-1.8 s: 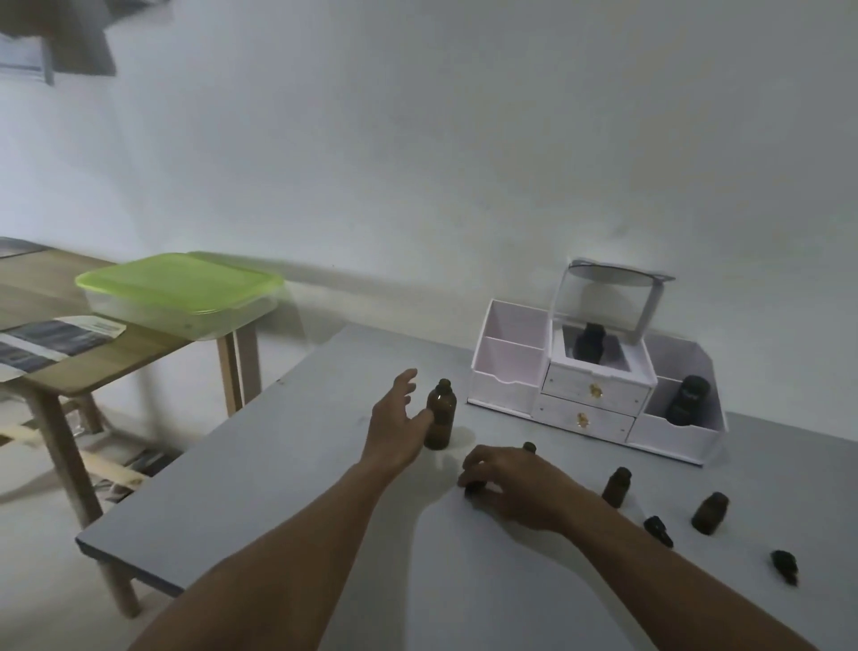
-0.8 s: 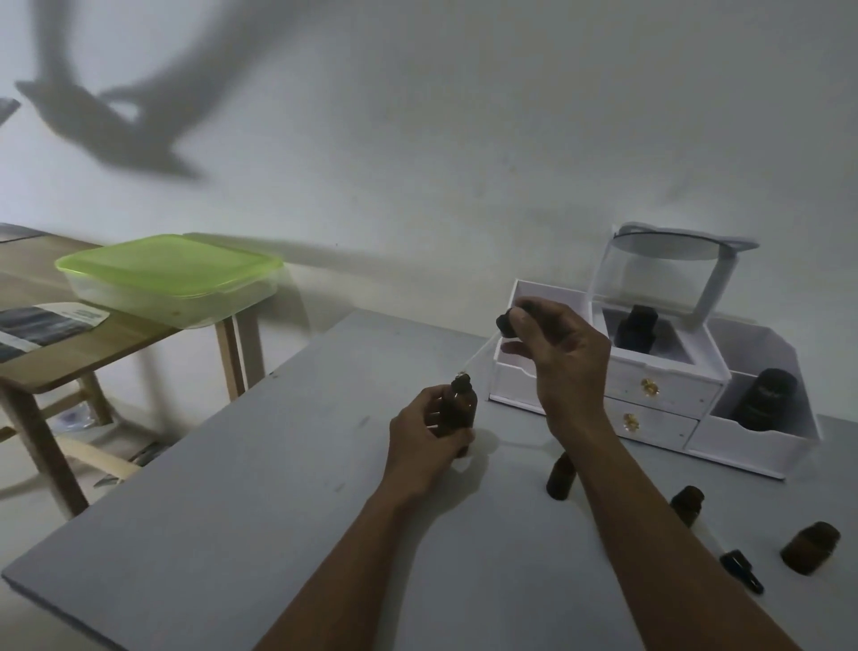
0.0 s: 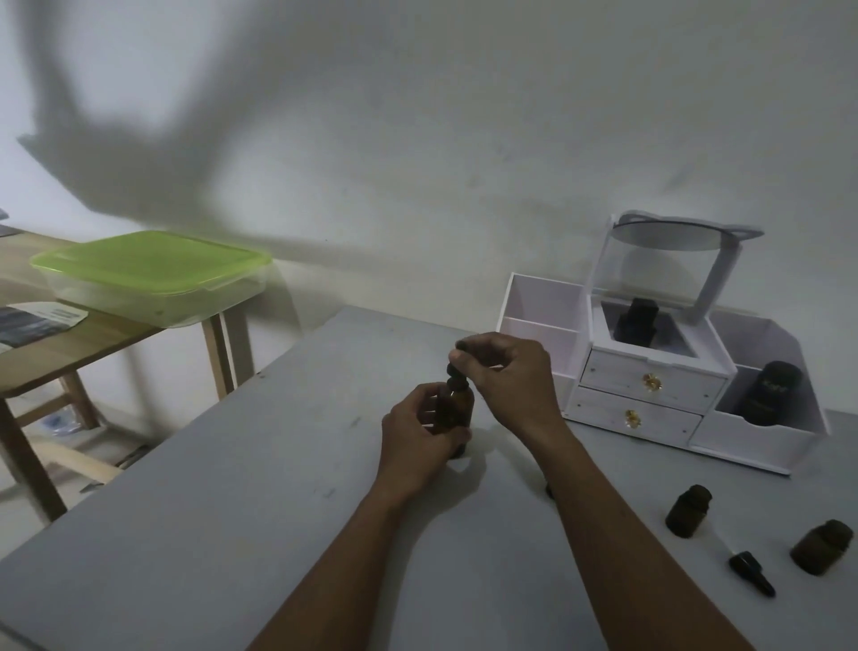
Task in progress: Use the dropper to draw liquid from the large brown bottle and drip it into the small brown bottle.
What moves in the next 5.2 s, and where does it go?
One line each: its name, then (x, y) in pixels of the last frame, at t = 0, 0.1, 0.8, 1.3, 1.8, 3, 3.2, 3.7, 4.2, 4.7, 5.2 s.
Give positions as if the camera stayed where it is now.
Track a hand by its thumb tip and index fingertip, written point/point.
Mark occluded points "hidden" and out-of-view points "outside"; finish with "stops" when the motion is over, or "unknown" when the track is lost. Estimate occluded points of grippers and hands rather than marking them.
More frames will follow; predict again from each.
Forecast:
large glass dropper with black cap: (457, 369) (458, 374) (461, 359) (580, 307) (640, 374) (609, 397) (608, 396) (563, 314) (514, 316) (458, 365) (458, 376)
left hand: (473, 424)/(454, 387) (473, 424)/(454, 388) (472, 429)/(454, 393) (464, 463)/(445, 439) (606, 484)/(566, 427) (582, 479)/(569, 451) (579, 477)/(566, 448) (469, 468)/(454, 443) (466, 437)/(434, 385) (466, 428)/(449, 394) (466, 429)/(449, 395)
right hand: (456, 348)/(456, 340) (456, 352)/(456, 346) (461, 338)/(461, 337) (596, 295)/(592, 275) (645, 355)/(641, 348) (613, 377)/(608, 370) (612, 375)/(608, 366) (577, 299)/(574, 285) (525, 303)/(520, 293) (457, 344)/(455, 338) (459, 354)/(457, 354)

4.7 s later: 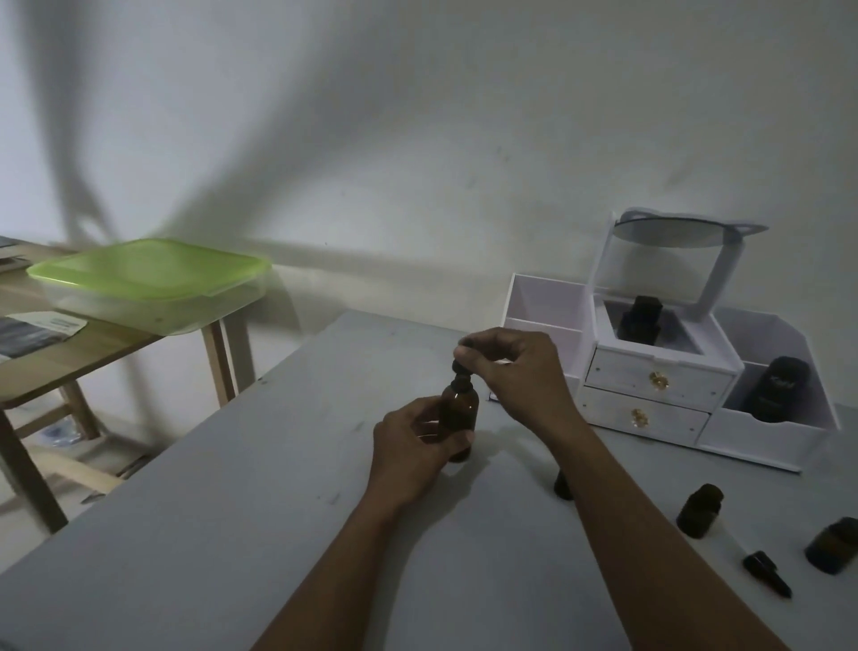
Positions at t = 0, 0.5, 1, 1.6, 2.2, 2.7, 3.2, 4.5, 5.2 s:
large glass dropper with black cap: (463, 366) (463, 378) (463, 364) (620, 273) (628, 371) (620, 386) (621, 379) (576, 322) (506, 318)
left hand: (471, 431)/(453, 397) (472, 432)/(453, 397) (472, 433)/(454, 399) (503, 486)/(487, 468) (605, 481)/(567, 435) (598, 479)/(577, 450) (596, 476)/(576, 444) (526, 486)/(505, 454) (473, 443)/(445, 397)
right hand: (461, 345)/(459, 340) (463, 356)/(461, 355) (461, 345)/(461, 342) (639, 252)/(630, 240) (632, 352)/(627, 345) (620, 365)/(617, 359) (624, 358)/(621, 352) (590, 308)/(587, 295) (514, 301)/(512, 293)

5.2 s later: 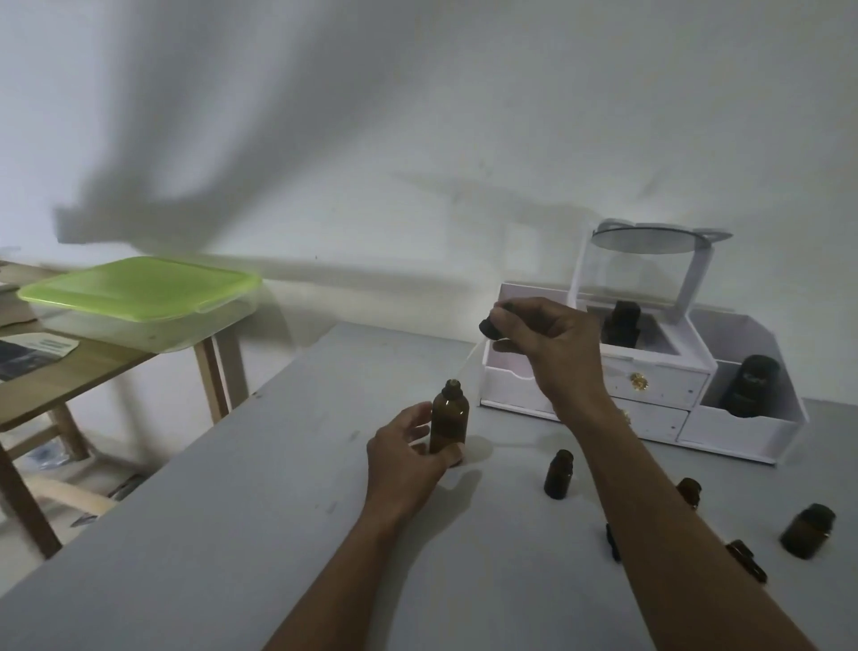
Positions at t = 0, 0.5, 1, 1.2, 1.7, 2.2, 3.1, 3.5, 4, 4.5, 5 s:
large glass dropper with black cap: (491, 328) (452, 379) (452, 386) (453, 385) (508, 280) (619, 359) (598, 381) (596, 385) (595, 386) (603, 369) (514, 318)
left hand: (464, 447)/(436, 404) (462, 437)/(444, 404) (462, 436)/(445, 404) (461, 436)/(445, 404) (458, 452)/(427, 410) (550, 488)/(522, 453) (572, 481)/(544, 438) (569, 479)/(550, 443) (569, 479)/(553, 443) (571, 485)/(547, 439) (444, 457)/(425, 433)
right hand: (498, 311)/(496, 303) (450, 358)/(448, 356) (451, 365)/(448, 366) (450, 364)/(447, 365) (513, 260)/(509, 257) (622, 339)/(620, 332) (596, 358)/(594, 352) (596, 364)/(591, 356) (597, 366)/(590, 356) (604, 350)/(606, 342) (523, 306)/(522, 291)

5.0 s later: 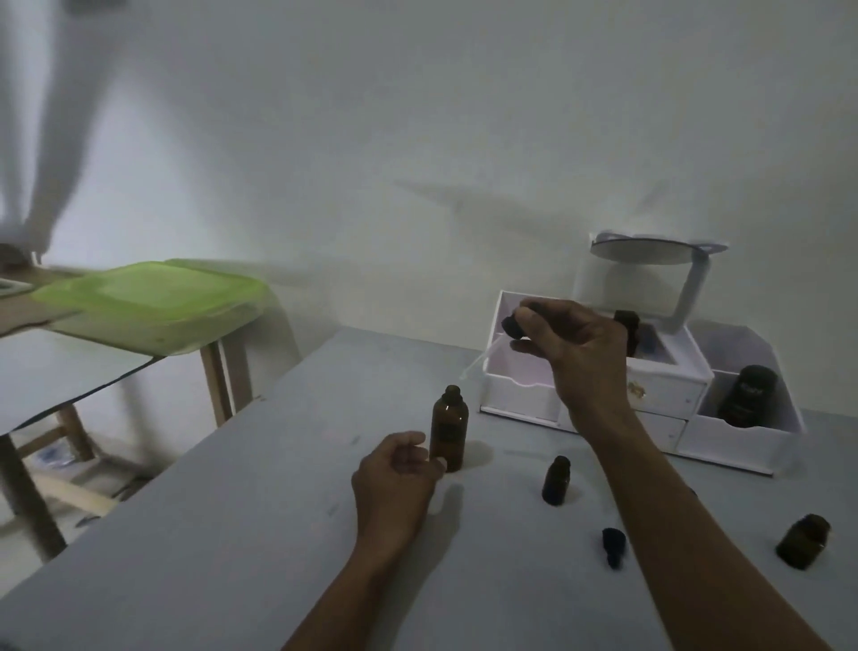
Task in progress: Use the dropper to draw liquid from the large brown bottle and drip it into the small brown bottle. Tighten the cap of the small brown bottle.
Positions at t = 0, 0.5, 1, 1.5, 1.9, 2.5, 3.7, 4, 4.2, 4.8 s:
large glass dropper with black cap: (513, 326) (484, 341) (453, 392) stops
small black dropper cap: (614, 544) (614, 544) (614, 544) (614, 544) (620, 542) (579, 426) (563, 459) stops
left hand: (444, 462)/(426, 438) (466, 447)/(435, 405) (463, 444)/(444, 411) (449, 479)/(441, 468) (548, 504)/(530, 460) (575, 490)/(559, 453) (572, 488)/(565, 462) stops
right hand: (522, 315)/(522, 301) (489, 325)/(487, 315) (450, 375)/(451, 369) (557, 439)/(551, 422) (623, 547)/(590, 530) (580, 416)/(577, 401) (557, 466)/(559, 430) (557, 465)/(558, 430) (549, 464)/(561, 434) (557, 460)/(556, 437)

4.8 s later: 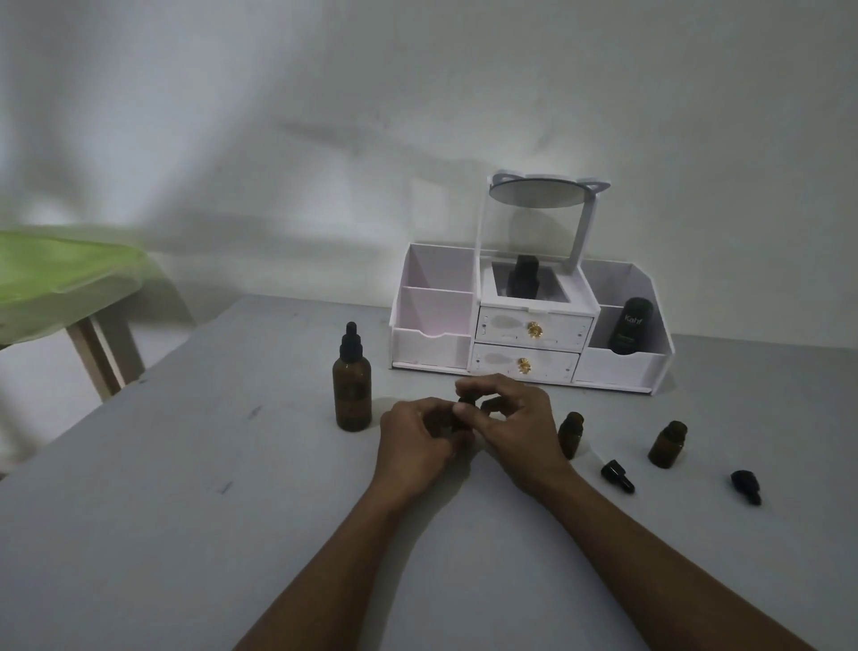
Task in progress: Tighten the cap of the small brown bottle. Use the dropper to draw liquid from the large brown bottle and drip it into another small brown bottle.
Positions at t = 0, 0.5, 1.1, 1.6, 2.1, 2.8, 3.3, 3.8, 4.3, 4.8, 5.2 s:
large glass dropper with black cap: (351, 346) (351, 346) (351, 346) (349, 348) (350, 348) (449, 237) (623, 315) (611, 346) (606, 352) (605, 353) (591, 295)
left hand: (471, 426)/(469, 405) (469, 423)/(465, 404) (361, 431)/(346, 424) (371, 405)/(351, 368) (365, 402)/(350, 370) (359, 426)/(334, 405) (571, 458)/(539, 418) (588, 438)/(552, 393) (590, 440)/(573, 408) (581, 437)/(567, 406) (567, 461)/(545, 423)
right hand: (459, 404)/(458, 381) (455, 405)/(459, 385) (404, 333)/(411, 304) (344, 329)/(347, 320) (345, 325)/(345, 327) (453, 208)/(452, 199) (621, 290)/(622, 286) (609, 322)/(609, 314) (606, 326)/(605, 321) (604, 329)/(601, 326) (599, 276)/(595, 263)

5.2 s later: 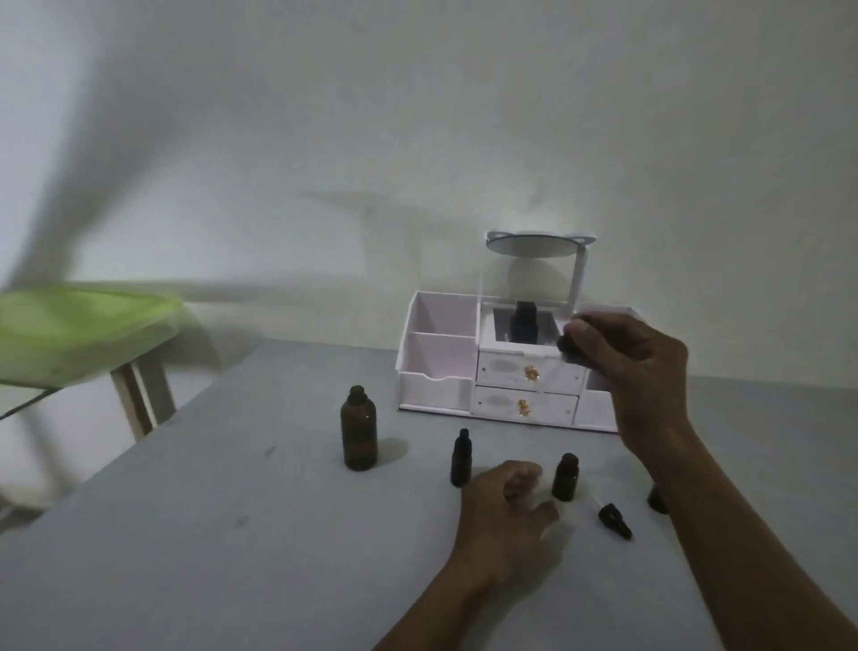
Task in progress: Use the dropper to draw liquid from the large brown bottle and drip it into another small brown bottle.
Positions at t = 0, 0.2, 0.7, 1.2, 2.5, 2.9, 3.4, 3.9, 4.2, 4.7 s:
large glass dropper with black cap: (570, 345) (475, 332) (395, 324) (362, 354) (459, 277) (600, 346) (619, 387) (609, 396) (599, 404) (598, 407)
left hand: (560, 504)/(541, 465) (483, 514)/(471, 496) (362, 456)/(333, 424) (372, 449)/(346, 415) (392, 456)/(373, 425) (573, 491)/(548, 439) (592, 482)/(556, 436) (589, 484)/(571, 453) (582, 484)/(568, 452) (581, 483)/(567, 452)
right hand: (576, 328)/(573, 316) (482, 320)/(481, 304) (401, 312)/(399, 301) (360, 336)/(358, 330) (470, 256)/(466, 247) (607, 327)/(599, 321) (624, 367)/(623, 359) (612, 375)/(611, 370) (602, 382)/(600, 379) (598, 385)/(597, 384)

